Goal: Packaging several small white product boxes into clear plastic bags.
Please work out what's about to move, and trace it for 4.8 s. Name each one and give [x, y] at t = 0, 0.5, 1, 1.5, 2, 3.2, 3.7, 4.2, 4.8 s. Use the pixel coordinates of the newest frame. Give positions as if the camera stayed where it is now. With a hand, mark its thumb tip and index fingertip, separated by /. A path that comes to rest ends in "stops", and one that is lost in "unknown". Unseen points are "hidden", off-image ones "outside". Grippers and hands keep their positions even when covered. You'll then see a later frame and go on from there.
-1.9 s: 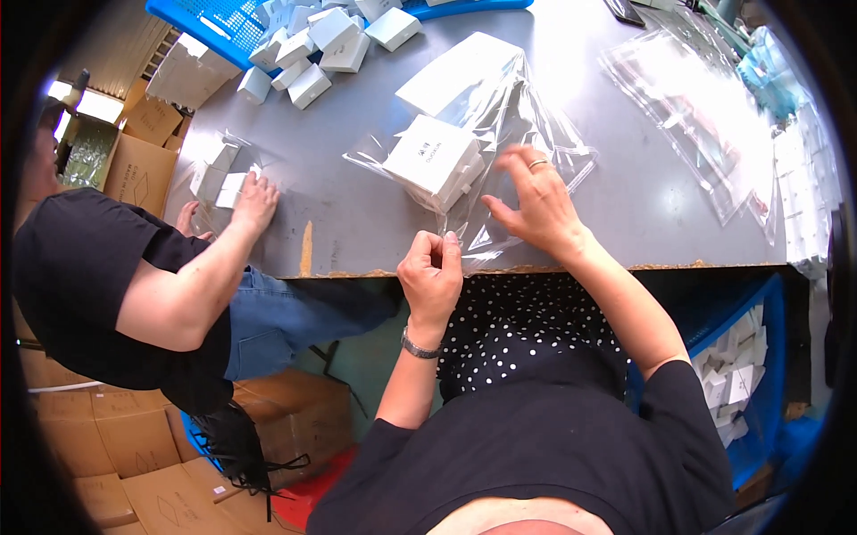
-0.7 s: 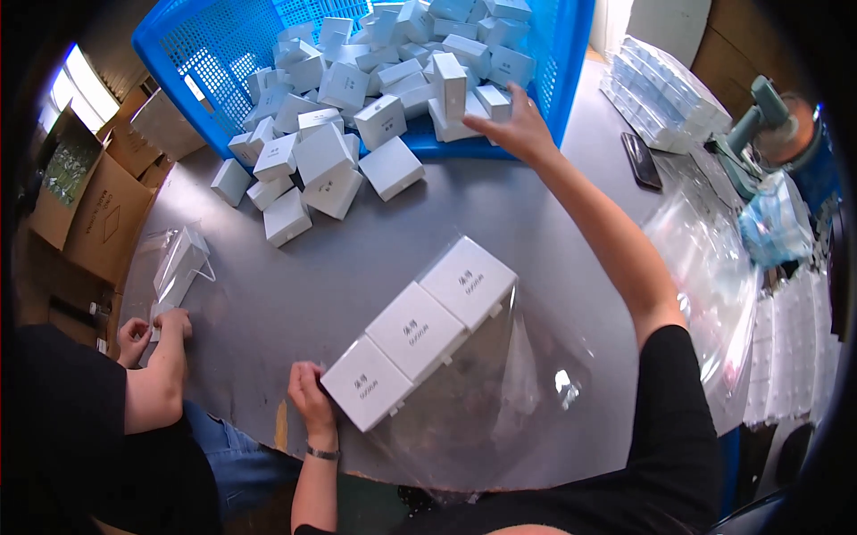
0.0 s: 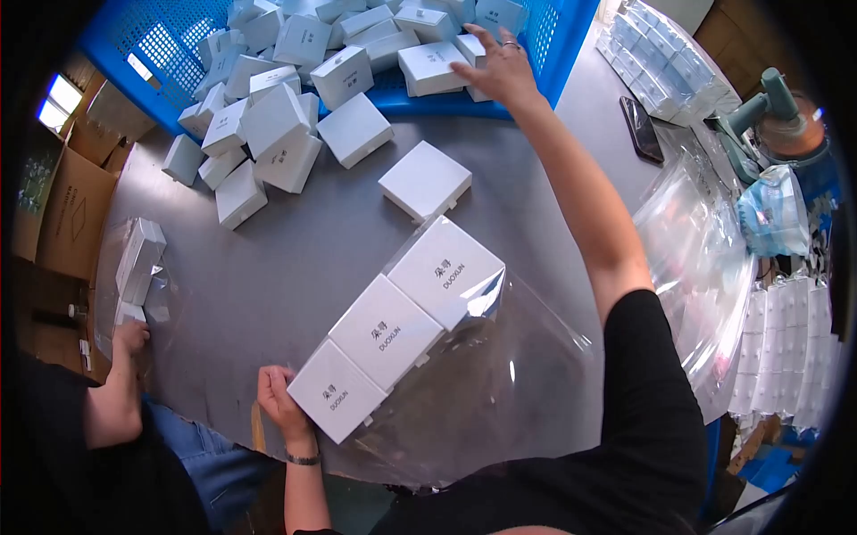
clear plastic bag: [442, 361] [445, 359] [443, 353] [441, 348] [432, 370] [431, 372] [424, 357] [424, 365] [434, 368]
small white box: [424, 181] [424, 181] [424, 181] [465, 185] [527, 235] [481, 368] [474, 330] [491, 344] [491, 344]
small white box: [471, 56] [520, 189] [502, 164] [475, 155] [544, 217] [495, 350] [488, 303] stops
pair of small white boxes: hidden hidden hidden hidden hidden hidden [272, 129] [272, 129] [325, 143]
left hand: [272, 368]/[288, 382] [273, 364]/[288, 378] [277, 359]/[290, 372] [276, 348]/[290, 360] [275, 380]/[269, 374] [466, 444]/[472, 440] [465, 445]/[472, 436] [333, 186]/[312, 134] [329, 192]/[315, 144]
right hand: [457, 70]/[469, 43] [539, 216]/[524, 185] [484, 190]/[510, 139] [481, 185]/[479, 133] [543, 244]/[551, 188] [502, 360]/[515, 326] [487, 356]/[468, 319] [515, 386]/[505, 381] [518, 387]/[513, 383]

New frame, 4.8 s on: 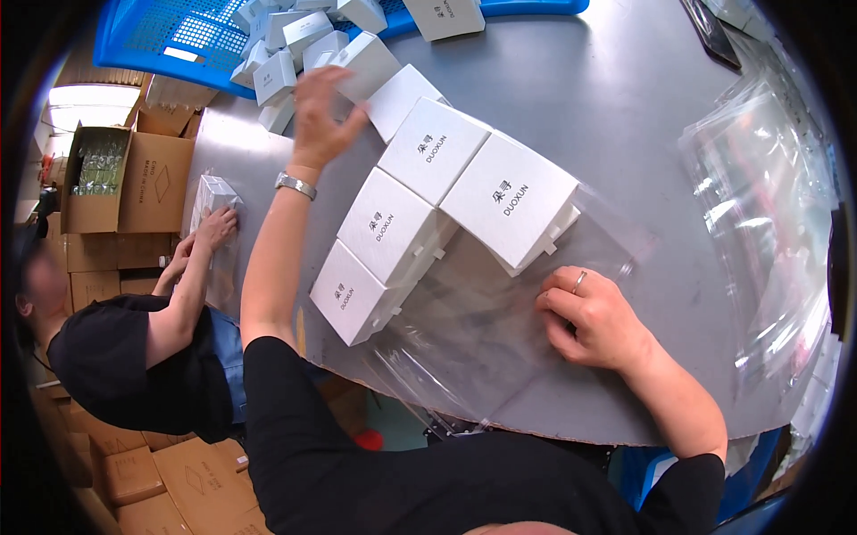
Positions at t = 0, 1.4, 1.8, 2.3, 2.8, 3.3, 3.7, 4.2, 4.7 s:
clear plastic bag: [469, 281] [467, 273] [459, 289] [483, 298] [483, 298] [483, 298] [473, 303] [447, 315] [451, 309]
pair of small white boxes: [359, 64] [356, 87] [334, 181] [536, 402] [619, 450] [598, 473] [554, 469] [458, 323] [408, 322]
left hand: [363, 106]/[341, 66] [337, 81]/[340, 69] [350, 271]/[319, 232] [520, 416]/[545, 433] [575, 425]/[579, 410] [495, 418]/[507, 416] [442, 386]/[455, 384] [472, 389]/[460, 391] [399, 403]/[393, 395]
right hand: [555, 315]/[548, 309] [550, 302]/[542, 298] [550, 341]/[555, 335] [538, 407]/[565, 267] [613, 428]/[665, 386] [607, 447]/[624, 438] [584, 447]/[592, 417] [496, 330]/[511, 275] [524, 391]/[511, 362]

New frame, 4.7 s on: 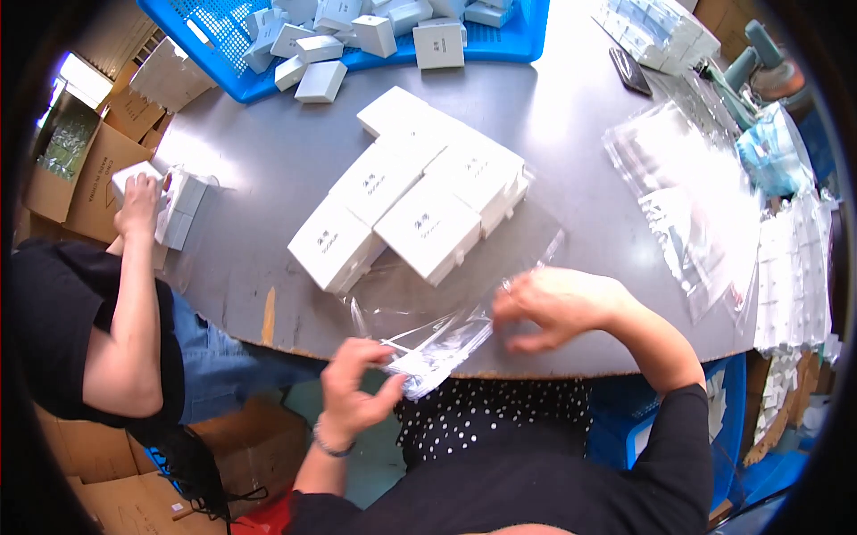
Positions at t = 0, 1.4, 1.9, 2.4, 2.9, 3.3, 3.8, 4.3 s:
clear plastic bag: [442, 254] [415, 303] [415, 303] [407, 276] [410, 274] [406, 263] [426, 247] [415, 242]
small white box: [439, 44] [416, 151] [588, 302] [445, 323] [438, 323] [428, 321] [422, 313] [376, 296]
small white box: [391, 111] [414, 194] [568, 326] [447, 350] [438, 354] [426, 347] [417, 345] [401, 318]
left hand: [386, 363]/[383, 349] [364, 115]/[402, 135] [439, 358]/[436, 325] [399, 348]/[394, 343] [422, 358]/[389, 351] [421, 358]/[416, 377] [421, 353]/[419, 360] [404, 357]/[401, 370]
right hand: [512, 328]/[496, 303] [445, 206]/[433, 121] [592, 341]/[601, 289] [480, 357]/[440, 302] [462, 357]/[440, 305] [445, 354]/[435, 299] [476, 346]/[487, 325] [408, 347]/[409, 338]

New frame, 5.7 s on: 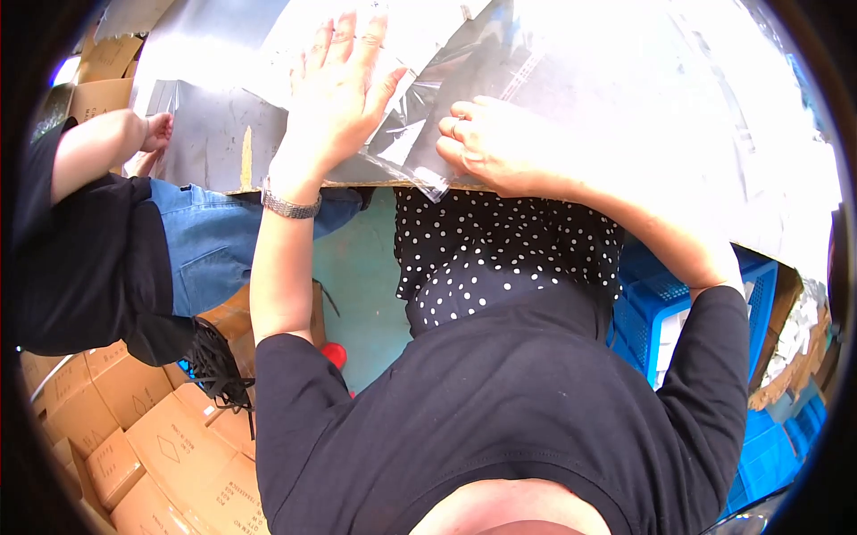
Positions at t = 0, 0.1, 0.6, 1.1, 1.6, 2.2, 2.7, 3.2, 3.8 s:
clear plastic bag: [428, 74] [425, 75] [419, 65] [413, 73] [420, 69] [387, 49] [381, 21] outside [423, 100]
small white box: outside outside outside outside outside outside outside outside [512, 23]
small white box: hidden hidden hidden hidden hidden [296, 102] [231, 79] [245, 74] [319, 167]
pair of small white boxes: [394, 2] [394, 2] [394, 2] [394, 2] [394, 2] [394, 2] [369, 15] outside [431, 143]
pair of small white boxes: [271, 55] [271, 55] [271, 55] [271, 55] [271, 55] [271, 55] hidden hidden [319, 88]
right hand: [459, 162]/[462, 153] [479, 195]/[488, 181] [435, 177]/[433, 165] [451, 180]/[450, 169] [470, 184]/[473, 170] [645, 179]/[608, 163] outside outside [618, 143]/[620, 142]

